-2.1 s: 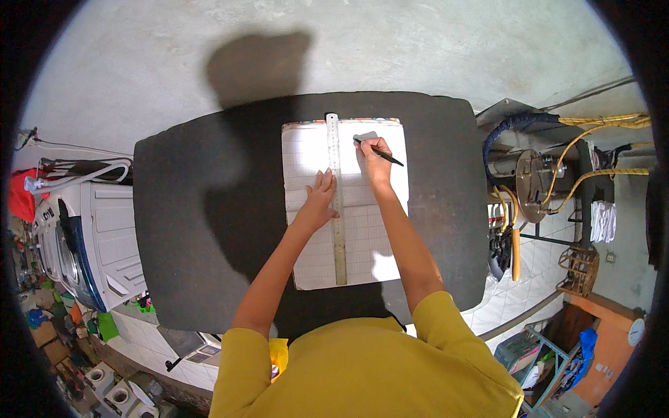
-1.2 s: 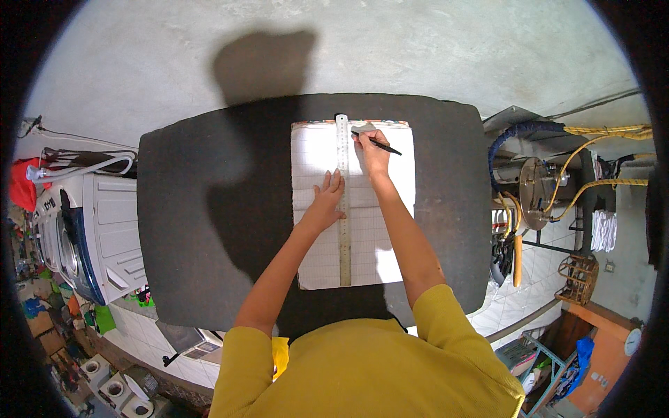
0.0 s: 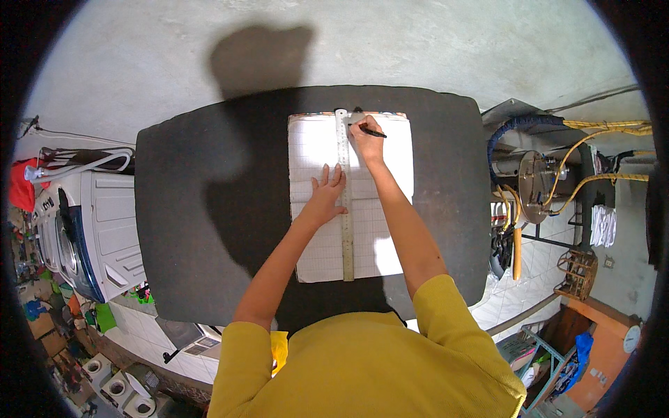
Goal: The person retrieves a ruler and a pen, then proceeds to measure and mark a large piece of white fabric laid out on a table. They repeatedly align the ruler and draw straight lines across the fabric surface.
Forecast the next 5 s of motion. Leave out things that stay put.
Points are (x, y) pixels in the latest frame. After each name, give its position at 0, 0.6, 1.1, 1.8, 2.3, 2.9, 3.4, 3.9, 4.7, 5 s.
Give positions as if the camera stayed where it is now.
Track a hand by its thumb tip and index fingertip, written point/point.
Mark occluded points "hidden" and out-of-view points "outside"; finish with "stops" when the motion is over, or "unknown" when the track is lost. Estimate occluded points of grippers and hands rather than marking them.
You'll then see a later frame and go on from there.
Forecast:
black pen: (369, 131) (367, 131) (360, 160) (369, 197) (379, 208) (376, 208) (367, 203) (364, 202) (356, 210) (357, 238)
right hand: (354, 126)/(358, 127) (352, 126)/(358, 127) (347, 155)/(357, 154) (354, 192)/(362, 193) (361, 200)/(365, 203) (359, 200)/(363, 203) (354, 199)/(359, 197) (352, 200)/(358, 197) (347, 209)/(351, 200) (348, 238)/(356, 235)

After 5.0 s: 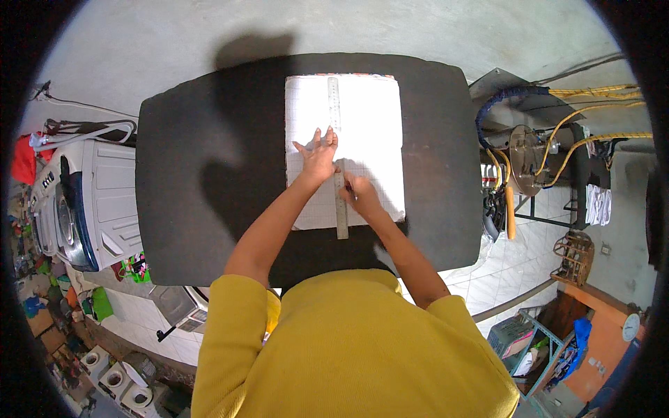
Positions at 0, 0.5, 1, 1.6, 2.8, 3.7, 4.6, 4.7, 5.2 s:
metal ruler: (339, 157) (337, 157) (317, 150) hidden (315, 147) (319, 150) stops
black pen: (349, 188) (362, 229) (372, 132) (361, 102) (354, 96) (347, 90) (342, 89) (342, 89) (333, 104)
left hand: (336, 170)/(335, 138) (337, 172)/(335, 138) (317, 164)/(315, 128) unknown
right hand: (341, 189)/(348, 185) (352, 237)/(356, 233) (354, 122)/(357, 122) (346, 93)/(346, 95) (335, 89)/(338, 89) (330, 87)/(334, 88) (329, 86)/(333, 87) (329, 86)/(333, 87) (320, 104)/(330, 102)

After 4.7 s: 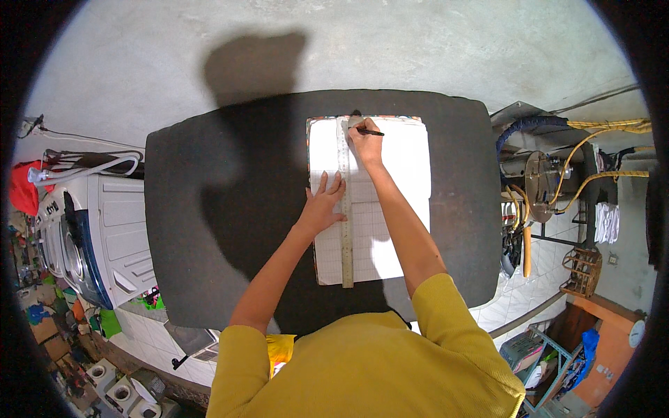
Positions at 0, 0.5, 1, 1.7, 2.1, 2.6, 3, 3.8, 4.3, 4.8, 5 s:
metal ruler: (346, 202) (346, 201) (345, 200) (343, 201) (344, 202) (347, 217) stops
black pen: (367, 132) (358, 150) (368, 199) (375, 202) (374, 201) (371, 201) (369, 200) (368, 200) (364, 215) (369, 287) (373, 291)
right hand: (352, 128)/(357, 129) (344, 150)/(354, 147) (354, 196)/(360, 196) (357, 201)/(363, 200) (357, 201)/(363, 199) (356, 200)/(363, 199) (355, 199)/(361, 198) (354, 198)/(361, 197) (352, 212)/(358, 209) (358, 284)/(367, 281) (359, 291)/(366, 288)

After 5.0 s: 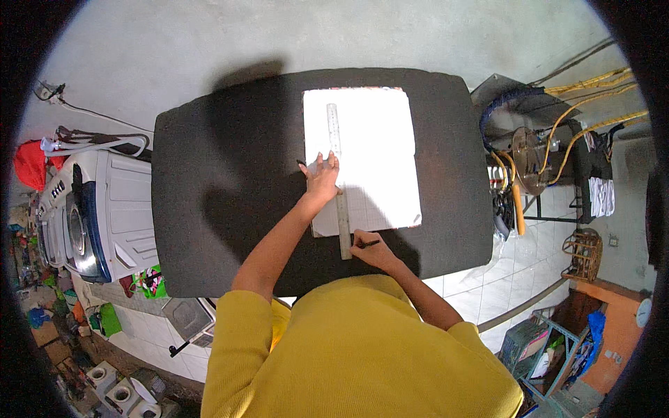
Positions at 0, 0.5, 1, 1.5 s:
metal ruler: (340, 181) (326, 164) (323, 166) (319, 167)
black pen: (367, 245) (368, 133) (359, 113) (360, 113)
left hand: (337, 193)/(336, 159) (324, 181)/(322, 147) unknown
right hand: (353, 245)/(360, 242) (348, 127)/(351, 127) (342, 106)/(345, 107) (342, 107)/(344, 108)

